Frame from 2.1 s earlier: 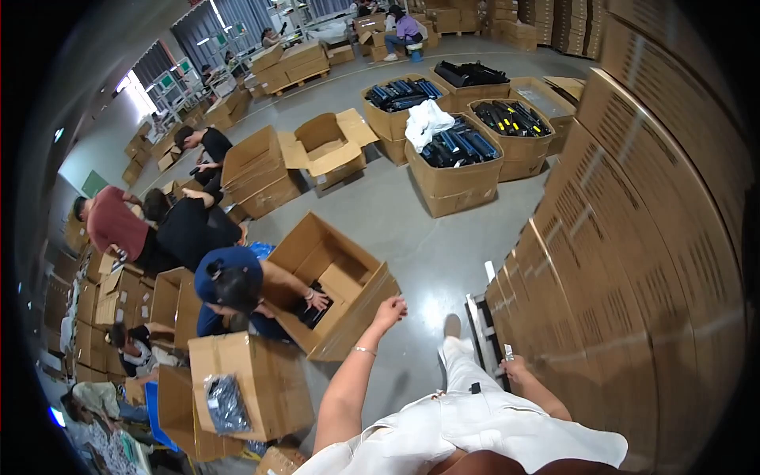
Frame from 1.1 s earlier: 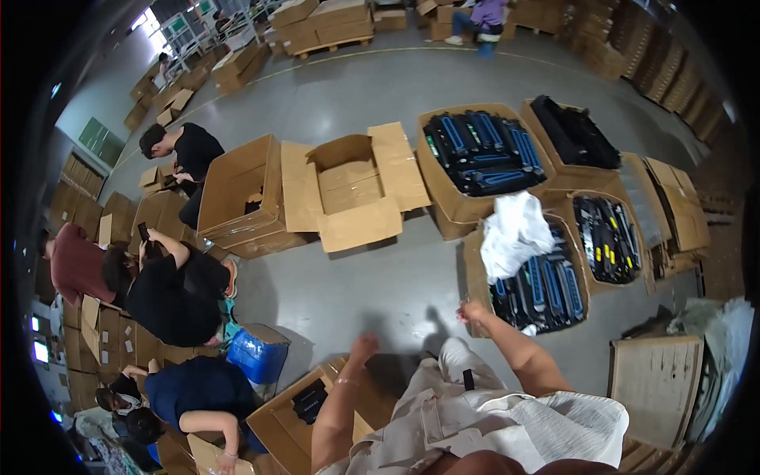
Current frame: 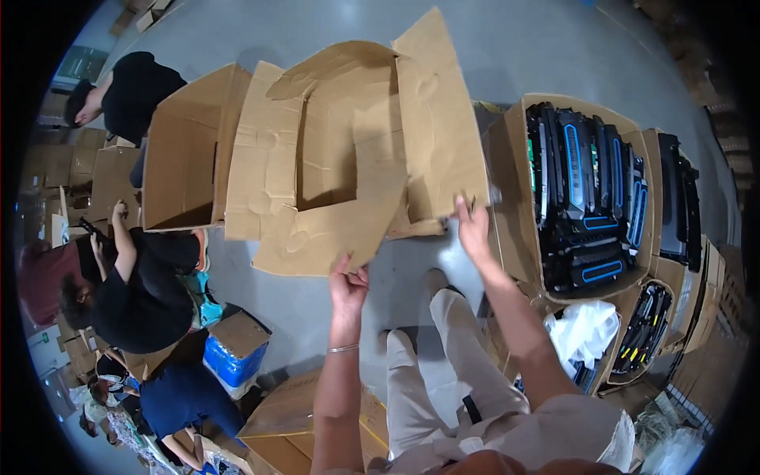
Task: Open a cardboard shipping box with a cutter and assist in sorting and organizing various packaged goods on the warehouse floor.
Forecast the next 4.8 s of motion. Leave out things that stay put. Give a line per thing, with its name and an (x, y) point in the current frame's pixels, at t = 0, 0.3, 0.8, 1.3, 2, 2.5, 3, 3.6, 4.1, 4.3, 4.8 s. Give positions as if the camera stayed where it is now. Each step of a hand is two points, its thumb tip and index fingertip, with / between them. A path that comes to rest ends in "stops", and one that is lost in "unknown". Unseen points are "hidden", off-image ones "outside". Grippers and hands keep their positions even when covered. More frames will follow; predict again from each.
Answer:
worn cardboard box with colored print and labels: (354, 160) (347, 204) (372, 309) (386, 305) (403, 291) (402, 293) (403, 293) (413, 272) (405, 285) (406, 281) (373, 191)
small metal box cutter: (471, 204) (453, 136) (287, 297) (427, 344) (440, 324) (462, 300) (461, 302) (436, 301) (421, 363) (396, 367) (379, 316)
left hand: (346, 257)/(351, 251) (250, 318)/(259, 310) (288, 368)/(283, 339) (338, 277)/(350, 281) (372, 238)/(381, 243) (354, 257)/(362, 263) (341, 260)/(353, 267) (331, 251)/(343, 248) (314, 263)/(323, 253) (305, 248)/(318, 240) (355, 360)/(342, 341)
right hand: (459, 199)/(458, 204) (417, 143)/(434, 145) (280, 309)/(302, 291) (407, 368)/(440, 319) (457, 340)/(452, 333) (481, 329)/(475, 317) (478, 320)/(474, 308) (437, 308)/(437, 299) (435, 364)/(433, 361) (406, 372)/(405, 362) (388, 319)/(391, 316)

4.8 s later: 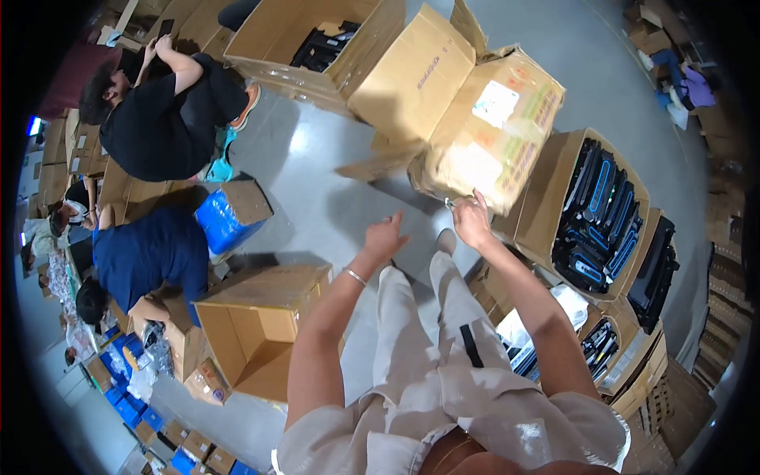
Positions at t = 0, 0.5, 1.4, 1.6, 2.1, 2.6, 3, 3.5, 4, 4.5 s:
worn cardboard box with colored print and labels: (469, 125) (481, 101) (457, 120) (461, 128) (493, 122) (490, 120) (485, 123) (480, 127) (478, 132) hidden
small metal box cutter: (451, 204) (472, 130) (454, 186) (513, 191) (550, 134) (554, 103) (553, 101) (554, 104) (545, 143) (540, 173)
left hand: (406, 236)/(402, 216) (421, 129)/(427, 120) (401, 175)/(403, 173) (379, 174)/(382, 169) (458, 148)/(470, 123) (487, 164)/(488, 131) unknown
right hand: (459, 209)/(460, 209) (478, 134)/(478, 138) (469, 191)/(470, 200) (507, 201)/(500, 206) (552, 138)/(547, 139) (556, 109)/(554, 114) (555, 109)/(553, 109) (554, 114)/(553, 115) (548, 148)/(547, 153) (544, 176)/(542, 182)

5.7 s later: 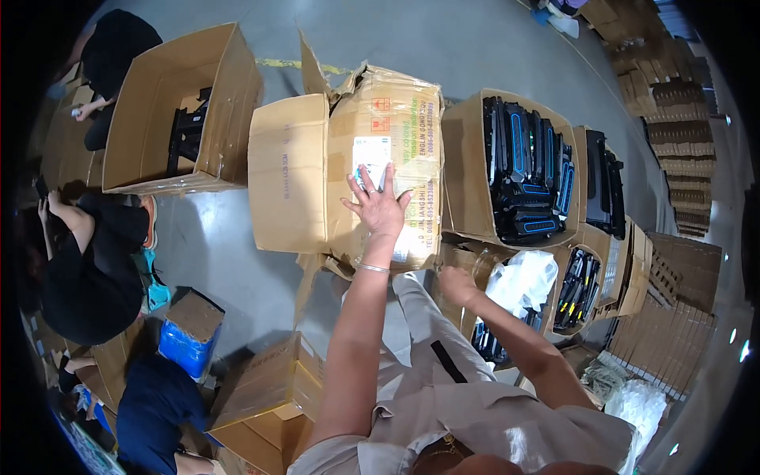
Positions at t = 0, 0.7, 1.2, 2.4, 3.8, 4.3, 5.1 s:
worn cardboard box with colored print and labels: (366, 172) (383, 153) (363, 161) (391, 191) (320, 235) (307, 233) (344, 232)
small metal box cutter: (438, 270) (386, 239) (371, 234) (389, 203) (400, 277) (380, 287) (426, 283)
left hand: (410, 194)/(391, 165) (379, 171)/(367, 157) (354, 195)/(350, 188) (357, 221)/(353, 224) (217, 263)/(215, 265) (212, 230)/(207, 218) (339, 259)/(332, 253)
right hand: (445, 280)/(447, 280) (389, 241)/(385, 241) (378, 244)/(374, 241) (397, 213)/(395, 211) (407, 272)/(404, 273) (386, 282)/(380, 284) (421, 290)/(419, 291)

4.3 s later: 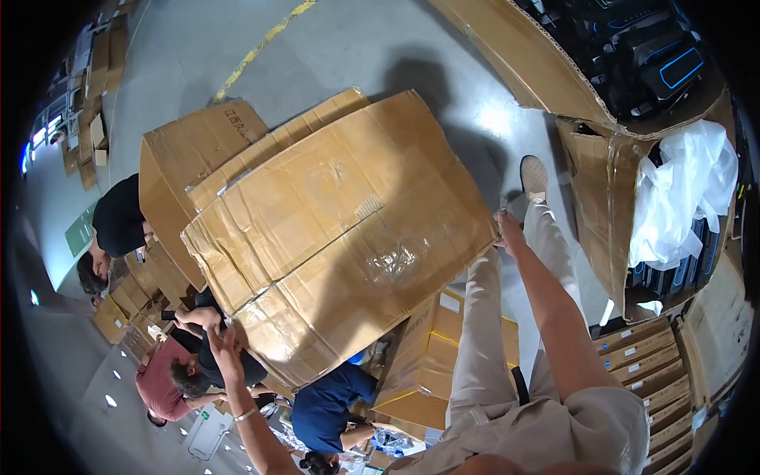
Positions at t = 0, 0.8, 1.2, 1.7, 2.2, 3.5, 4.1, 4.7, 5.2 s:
worn cardboard box with colored print and labels: (342, 237) (345, 248) (335, 274) (333, 274) (344, 258) (360, 197) (358, 185) (346, 187) (365, 131)
small metal box cutter: (496, 222) (533, 230) (361, 278) (505, 199) (503, 216) (424, 277) (470, 294) (455, 138) (441, 167)
left hand: (229, 328)/(223, 319) (350, 290)/(341, 286) (348, 320)/(336, 317) (321, 343)/(309, 342) (278, 395)/(268, 393) (385, 322)/(381, 316) (354, 345)/(350, 334) (407, 368)/(408, 362) (372, 148)/(386, 167)
right hand: (501, 213)/(497, 216) (525, 247)/(524, 246) (389, 280)/(394, 275) (539, 202)/(539, 200) (504, 228)/(492, 235) (445, 287)/(453, 282) (477, 311)/(486, 303) (455, 155)/(454, 161) (444, 175)/(437, 182)

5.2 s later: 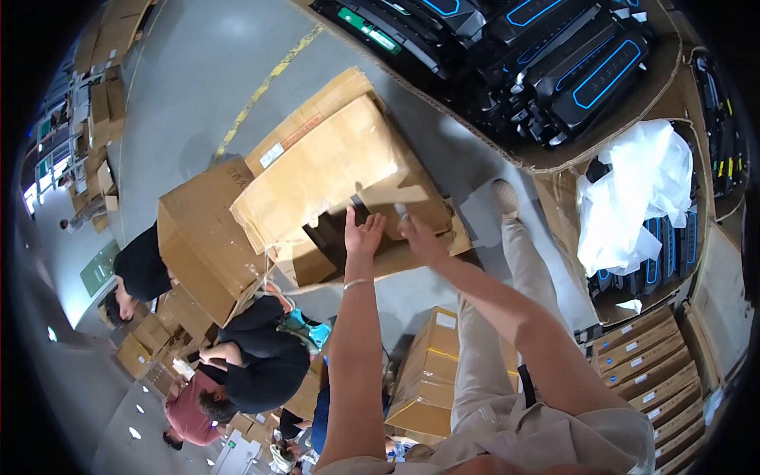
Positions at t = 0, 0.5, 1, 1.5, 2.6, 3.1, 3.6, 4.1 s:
worn cardboard box with colored print and labels: (342, 190) (360, 189) (357, 200) (359, 203) (352, 231) (346, 238) stops
small metal box cutter: (403, 215) (421, 230) (383, 158) (395, 213) (384, 170) (407, 198) (366, 192) (387, 181)
left hand: (348, 206)/(364, 216) (347, 195)/(355, 194) (337, 225)/(345, 221) (332, 230)/(340, 225) (255, 329)/(266, 319) (244, 341)/(252, 334) (255, 346)/(265, 336) (260, 348)/(270, 341)
right hand: (404, 222)/(402, 227) (422, 232)/(413, 241) (389, 160)/(394, 167) (402, 222)/(408, 225) (390, 178)/(397, 177) (418, 210)/(417, 207) (382, 202)/(382, 200) (390, 194)/(392, 195)

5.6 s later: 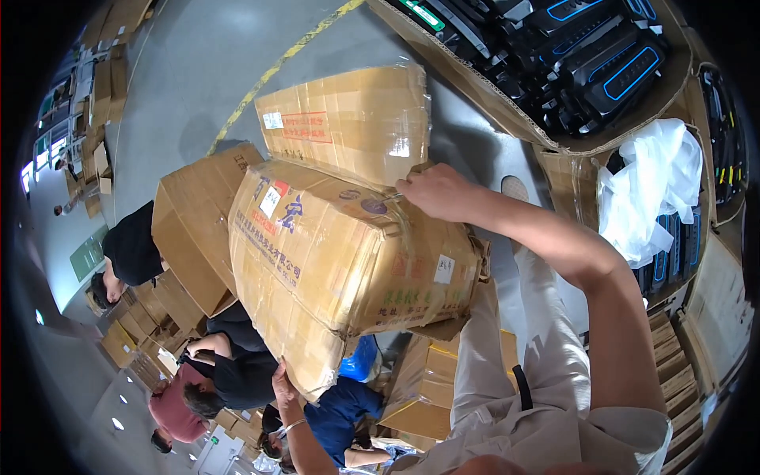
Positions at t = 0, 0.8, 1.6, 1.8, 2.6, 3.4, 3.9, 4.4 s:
worn cardboard box with colored print and labels: (350, 243) hidden (353, 253) (354, 252) (354, 242) (354, 242) (351, 253) (355, 227)
small metal box cutter: (401, 186) (451, 202) (443, 206) (429, 212) (438, 233) (412, 186) (422, 192) (490, 211)
right hand: (415, 193)/(414, 188) (462, 217)/(454, 211) (446, 213)/(444, 211) (429, 225)/(427, 227) (451, 247)/(452, 239) (401, 198)/(399, 201) (400, 204)/(404, 203) (483, 219)/(483, 224)

